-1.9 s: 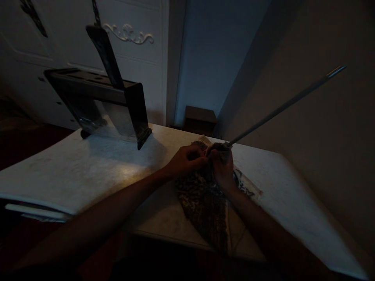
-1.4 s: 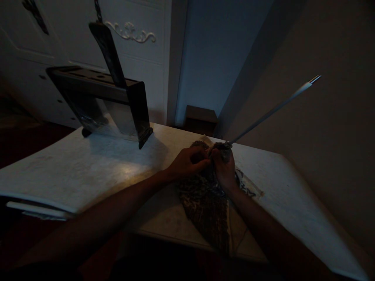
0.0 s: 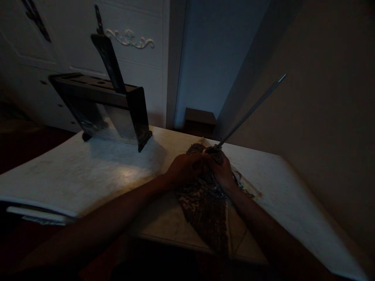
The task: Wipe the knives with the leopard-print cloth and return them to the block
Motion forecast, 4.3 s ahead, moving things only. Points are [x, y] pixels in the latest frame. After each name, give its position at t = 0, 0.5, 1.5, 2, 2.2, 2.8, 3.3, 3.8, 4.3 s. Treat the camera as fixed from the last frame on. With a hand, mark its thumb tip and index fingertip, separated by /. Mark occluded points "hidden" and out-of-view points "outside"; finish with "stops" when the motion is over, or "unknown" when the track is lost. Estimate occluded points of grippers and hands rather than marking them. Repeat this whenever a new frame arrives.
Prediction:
honing steel with black handle: [240, 123] [240, 131] [228, 136] [223, 139] [207, 137] [64, 41] outside outside outside
leopard-print cloth: [209, 203] [209, 202] [209, 203] [207, 201] [204, 194] [198, 170] [195, 168] stops
left hand: [200, 167]/[201, 165] [202, 166]/[204, 156] [204, 160]/[205, 151] [200, 151]/[200, 150] [180, 136]/[178, 137] unknown
right hand: [204, 154]/[206, 151] [209, 151]/[208, 151] [213, 149]/[209, 152] [213, 148]/[208, 151] [214, 147]/[207, 151] [211, 149]/[208, 152] [212, 149]/[209, 148] unknown

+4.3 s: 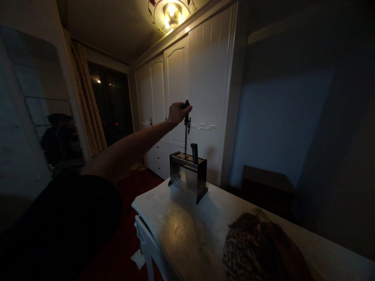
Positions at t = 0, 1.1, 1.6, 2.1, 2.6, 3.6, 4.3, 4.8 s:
honing steel with black handle: [186, 130] [188, 137] [188, 153] [187, 155] [188, 152] stops
leopard-print cloth: [251, 247] [252, 249] [253, 254] [255, 261] [257, 274] outside hidden hidden
left hand: [192, 107]/[187, 112] [194, 115]/[188, 121] [193, 140]/[186, 146] [192, 144]/[188, 149] [189, 157]/[186, 149] [222, 241]/[225, 244] [221, 250]/[225, 255] [213, 253]/[217, 257]
right hand: [266, 225]/[264, 228] [265, 226]/[263, 226] [265, 226]/[263, 226] [264, 226]/[264, 228] [263, 227]/[262, 227] [306, 268]/[312, 262] outside outside

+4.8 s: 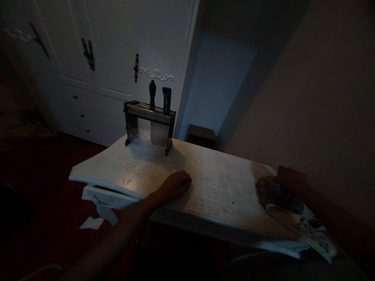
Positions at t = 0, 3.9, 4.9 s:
honing steel with black handle: [152, 101] [286, 135] [280, 133]
leopard-print cloth: [287, 207] [278, 192] [278, 192]
black and steel knife block: [149, 126] [274, 157] [268, 151]
left hand: [188, 183]/[191, 184] [242, 166]/[240, 156] [193, 154]/[194, 156]

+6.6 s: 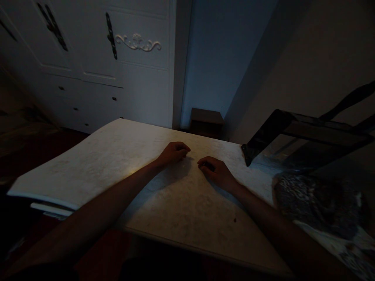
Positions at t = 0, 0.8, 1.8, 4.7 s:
honing steel with black handle: [336, 109] [336, 109] [336, 109] [348, 87]
black and steel knife block: [302, 143] [302, 143] [302, 143] [316, 135]
left hand: [187, 152]/[190, 151] [187, 152]/[190, 152] [186, 153]/[190, 152] [285, 145]/[280, 117]
right hand: [202, 167]/[198, 165] [202, 167]/[197, 165] [202, 167]/[197, 166] [340, 138]/[339, 127]

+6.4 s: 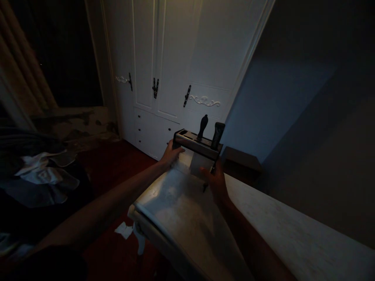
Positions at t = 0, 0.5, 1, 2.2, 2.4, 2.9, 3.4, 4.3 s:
leopard-print cloth: hidden hidden outside outside outside outside outside [301, 259]
left hand: [184, 149]/[180, 140] [184, 159]/[176, 143] [181, 157]/[175, 145] [254, 215]/[259, 219] [252, 214]/[259, 218] [248, 210]/[254, 214] [249, 209]/[254, 213] [247, 207]/[250, 210]

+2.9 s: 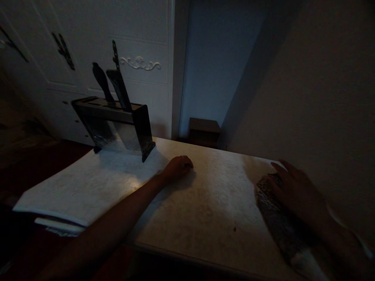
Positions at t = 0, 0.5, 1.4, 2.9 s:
leopard-print cloth: [287, 222] [290, 221] [219, 190] [223, 197]
left hand: [187, 168]/[193, 169] [188, 167]/[193, 169] [187, 166]/[190, 168] [186, 191]/[193, 194]
right hand: [268, 177]/[270, 165] [268, 187]/[274, 174] [201, 166]/[204, 154] [202, 171]/[204, 158]

